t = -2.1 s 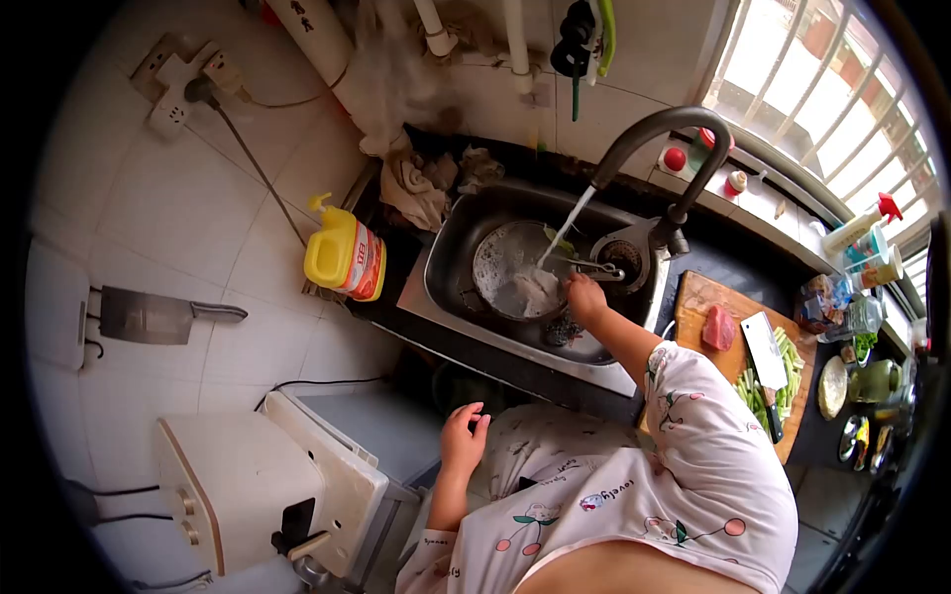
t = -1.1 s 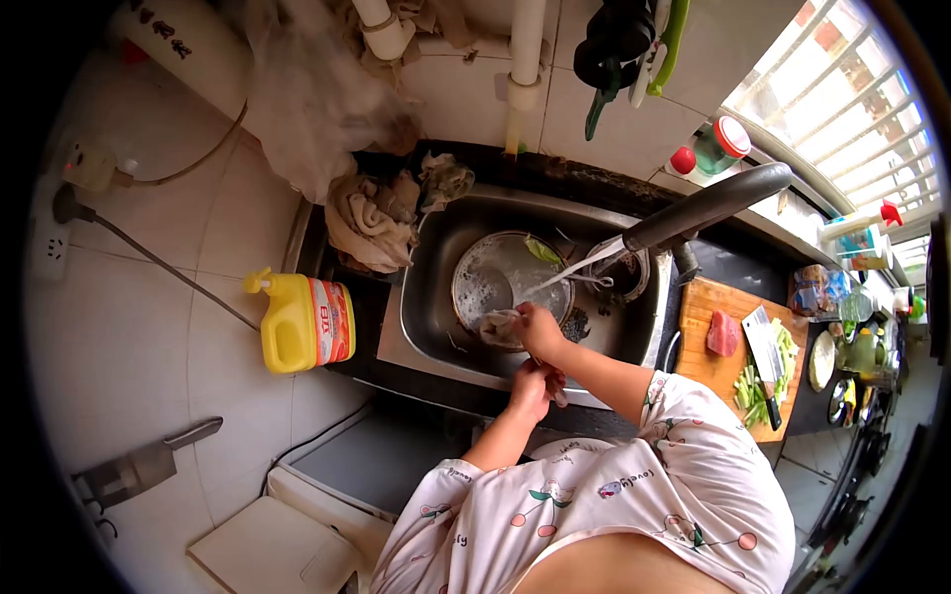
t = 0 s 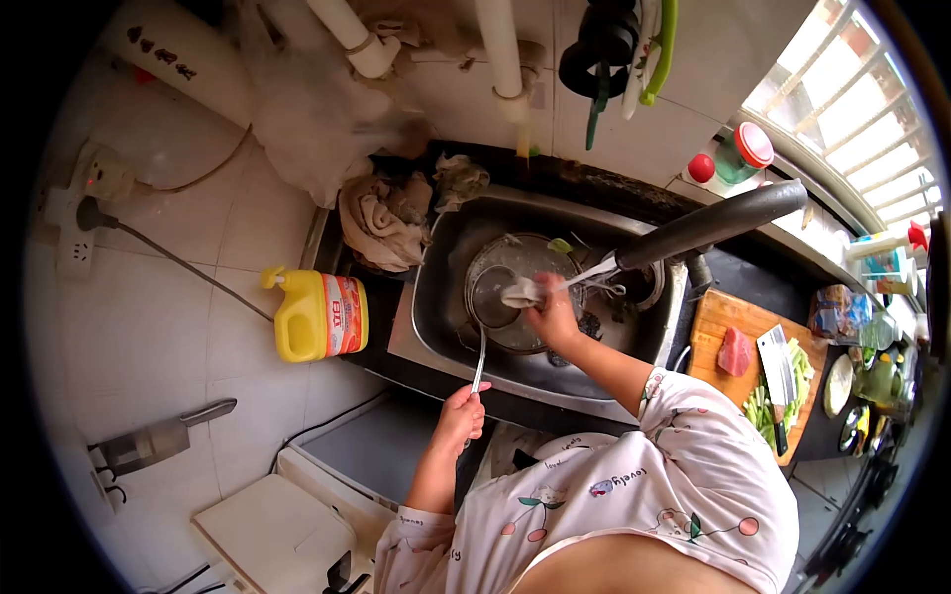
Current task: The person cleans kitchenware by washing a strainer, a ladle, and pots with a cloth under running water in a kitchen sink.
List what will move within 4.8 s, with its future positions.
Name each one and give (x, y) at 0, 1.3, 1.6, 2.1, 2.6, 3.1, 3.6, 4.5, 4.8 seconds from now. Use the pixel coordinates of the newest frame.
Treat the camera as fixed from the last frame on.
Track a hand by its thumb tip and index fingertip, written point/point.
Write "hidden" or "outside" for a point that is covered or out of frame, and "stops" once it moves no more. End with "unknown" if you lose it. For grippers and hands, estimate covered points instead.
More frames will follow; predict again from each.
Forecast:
long-handled metal mesh strainer: (487, 318) (497, 332) (504, 321) (512, 294) (502, 311) (491, 336) (504, 312) (489, 310) (527, 312)
small white dishcloth: (520, 294) (515, 311) (533, 281) (491, 311) (527, 278) (511, 285) (496, 315) (535, 302) hidden
left hand: (479, 397)/(489, 387) (466, 405)/(470, 391) (470, 403)/(482, 398) (507, 380)/(518, 375) (487, 402)/(500, 399) (501, 354)/(498, 343) (506, 342)/(505, 330) (483, 339)/(475, 303) (520, 338)/(528, 299)
right hand: (533, 305)/(539, 277) (529, 303)/(511, 296) (531, 292)/(524, 272) (507, 287)/(497, 291) (521, 289)/(528, 261) (512, 303)/(514, 273) (498, 324)/(494, 304) (541, 314)/(537, 305) (560, 290)/(550, 291)

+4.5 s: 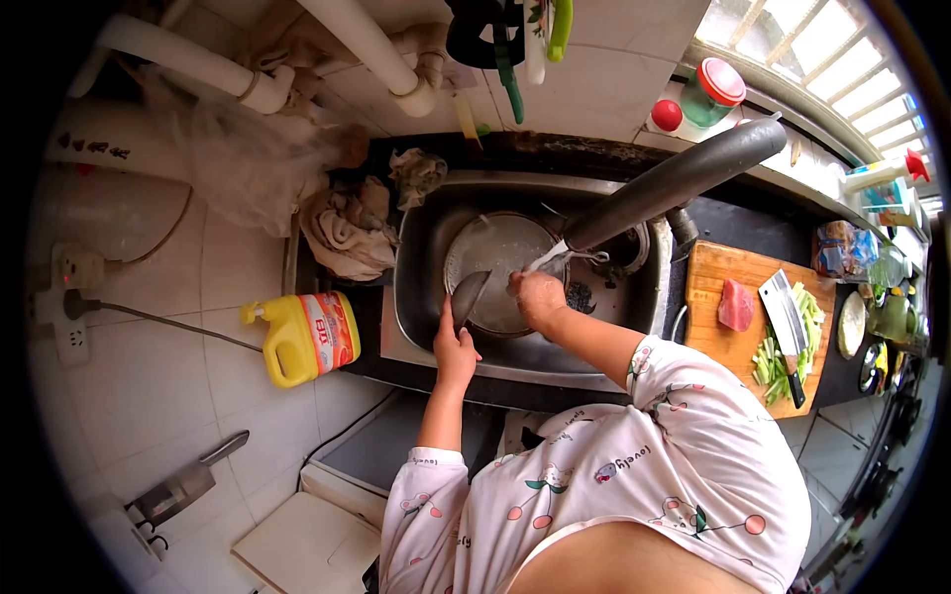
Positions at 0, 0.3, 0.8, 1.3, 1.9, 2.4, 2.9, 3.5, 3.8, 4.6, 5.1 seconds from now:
long-handled metal mesh strainer: (467, 301) (505, 297) (528, 278) (523, 307) (504, 298) (533, 298) (520, 311) (484, 324) (480, 325) (490, 317) (477, 313)
small cream scrubbing brush: (467, 119) (467, 119) (467, 119) (467, 119) (467, 119) (467, 119) (467, 119) (467, 120) (464, 116) (467, 149) (589, 263)
left hand: (466, 332)/(452, 297) (501, 326)/(501, 285) (543, 296)/(543, 281) (531, 297)/(533, 288) (493, 300)/(493, 303) (524, 271)/(510, 262) (503, 292)/(512, 291) (466, 333)/(482, 323) (470, 334)/(481, 323) (475, 323)/(486, 314) (458, 325)/(474, 310)
right hand: (524, 295)/(519, 286) (537, 268)/(528, 270) (537, 263)/(535, 246) (509, 256)/(507, 254) (504, 239)/(493, 253) (526, 258)/(516, 265) (522, 266)/(516, 274) (473, 136)/(482, 123) (463, 129)/(477, 125) (449, 116)/(463, 128) (595, 266)/(587, 261)

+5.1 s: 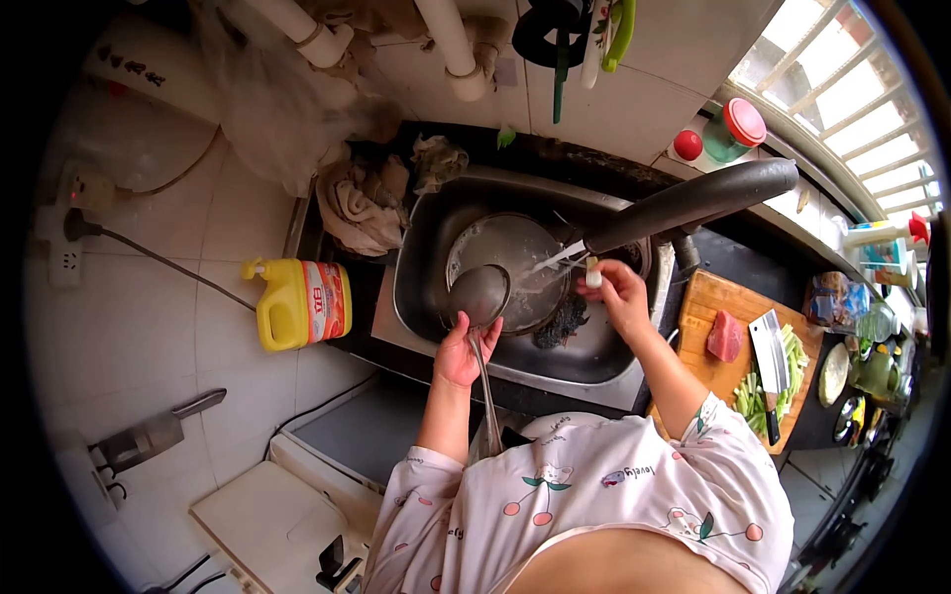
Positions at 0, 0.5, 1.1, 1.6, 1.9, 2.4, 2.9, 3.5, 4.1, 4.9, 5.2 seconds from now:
long-handled metal mesh strainer: (478, 304) (475, 301) (468, 289) (469, 299) (469, 303) (480, 297) (490, 288) (499, 293) (512, 307) (520, 316) (517, 314)
small cream scrubbing brush: (593, 273) (496, 322) (507, 305) (502, 310) (503, 305) (515, 300) (523, 289) (531, 271) (528, 252) (505, 293) (520, 281)
left hand: (458, 313)/(475, 301) (462, 310)/(473, 299) (471, 300)/(476, 280) (481, 311)/(487, 296) (482, 315)/(485, 297) (479, 307)/(486, 288) (491, 294)/(494, 280) (495, 298)/(499, 286) (500, 314)/(510, 304) (519, 319)/(521, 302) (513, 325)/(511, 315)
right hand: (599, 276)/(592, 271) (521, 345)/(511, 313) (515, 327)/(517, 302) (507, 330)/(516, 300) (508, 309)/(516, 279) (523, 326)/(522, 294) (527, 311)/(531, 284) (538, 290)/(539, 271) (536, 270)/(532, 262) (526, 292)/(518, 277) (538, 288)/(529, 271)

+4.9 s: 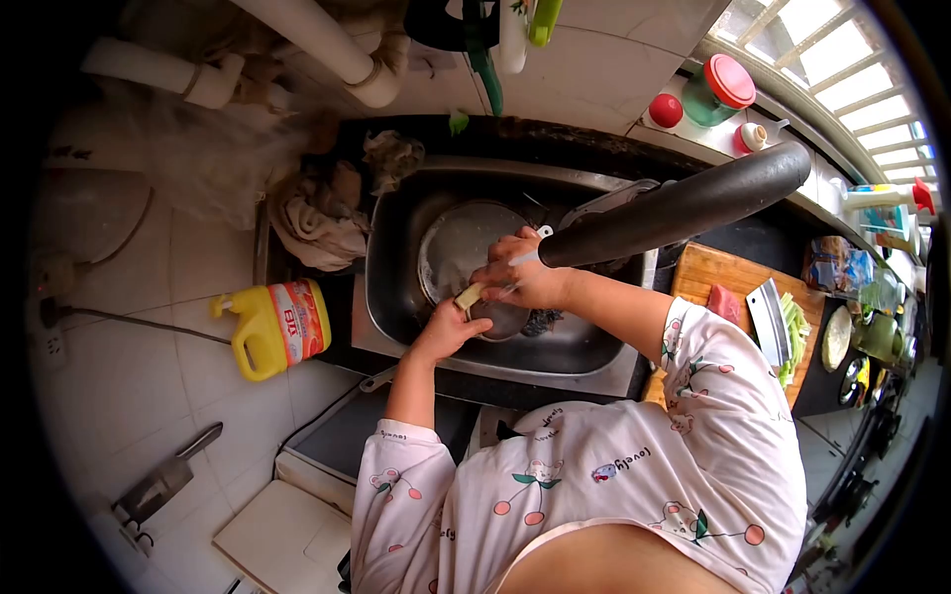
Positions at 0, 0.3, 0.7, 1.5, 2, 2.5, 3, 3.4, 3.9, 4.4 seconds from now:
long-handled metal mesh strainer: (495, 316) (492, 314) (486, 307) (493, 300) (475, 288) (452, 319) (433, 331) (426, 334) (435, 320) (442, 310)
small cream scrubbing brush: (477, 293) (493, 277) (512, 262) (495, 260) (530, 306) (555, 288) (425, 233) (426, 176) (442, 123) (452, 117)
left hand: (493, 321)/(494, 301) (489, 326)/(486, 316) (481, 322)/(476, 313) (490, 323)/(492, 291) (476, 310)/(479, 291) (439, 326)/(445, 328) (431, 348)/(425, 341) (425, 355)/(420, 343) (432, 340)/(427, 330) (446, 331)/(429, 307)
right hand: (497, 291)/(487, 277) (510, 285)/(499, 267) (518, 269)/(513, 250) (508, 265)/(508, 252) (537, 317)/(536, 302) (568, 308)/(567, 296) (408, 258)/(393, 236) (416, 201)/(406, 193) (440, 153)/(428, 145) (469, 230)/(469, 209)

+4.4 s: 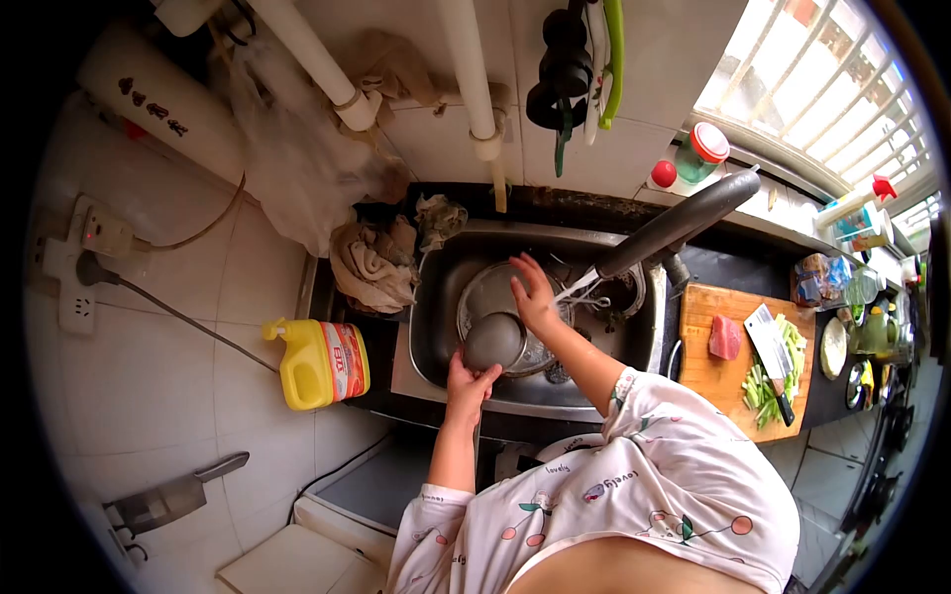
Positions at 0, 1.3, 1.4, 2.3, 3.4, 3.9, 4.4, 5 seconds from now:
long-handled metal mesh strainer: (492, 346) (537, 315) (531, 315) (501, 337) (479, 408) (266, 512) (232, 518) (225, 523)
left hand: (497, 362)/(479, 345) (527, 340)/(523, 297) (520, 336)/(513, 299) (479, 352)/(477, 328) (455, 402)/(459, 386) (226, 526)/(225, 519) (207, 529)/(200, 524) (404, 396)/(393, 386)
right hand: (513, 279)/(513, 261) (551, 275)/(538, 283) (547, 285)/(530, 294) (586, 363)/(579, 344) (492, 430)/(496, 395) (534, 433)/(532, 397) (534, 437)/(529, 402) (564, 321)/(559, 305)

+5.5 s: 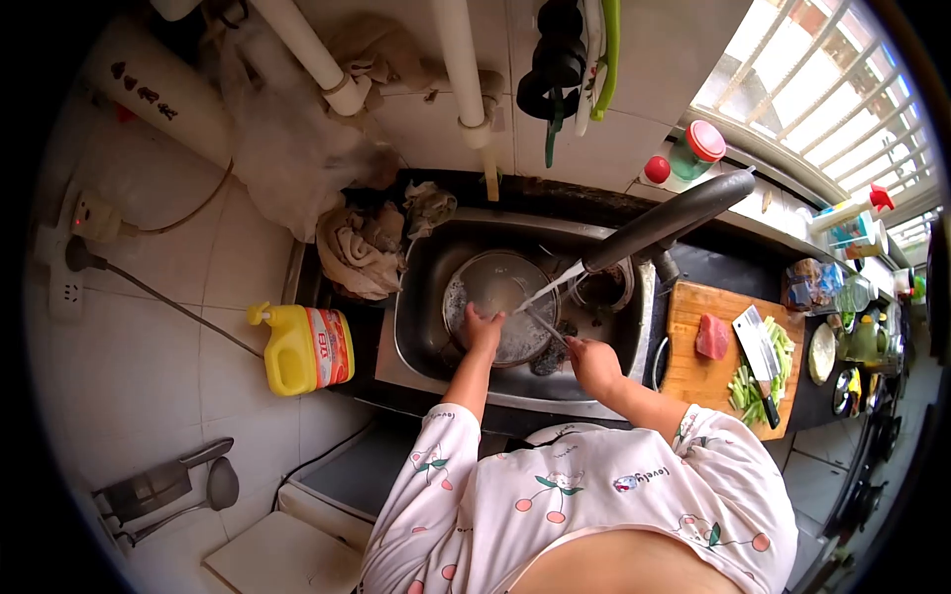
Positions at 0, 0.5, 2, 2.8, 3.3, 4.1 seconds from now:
steel ladle: (541, 322) (521, 327) (491, 330) (465, 335) (461, 356) (483, 338)
left hand: (499, 310)/(474, 300) (479, 301)/(472, 300) (491, 330)/(491, 331) (462, 336)/(461, 336) (489, 334)/(488, 335) (473, 318)/(475, 325)
right hand: (573, 353)/(571, 346) (563, 364)/(557, 358) (514, 318)/(503, 288) (527, 318)/(522, 308) (502, 326)/(488, 307) (491, 322)/(494, 318)

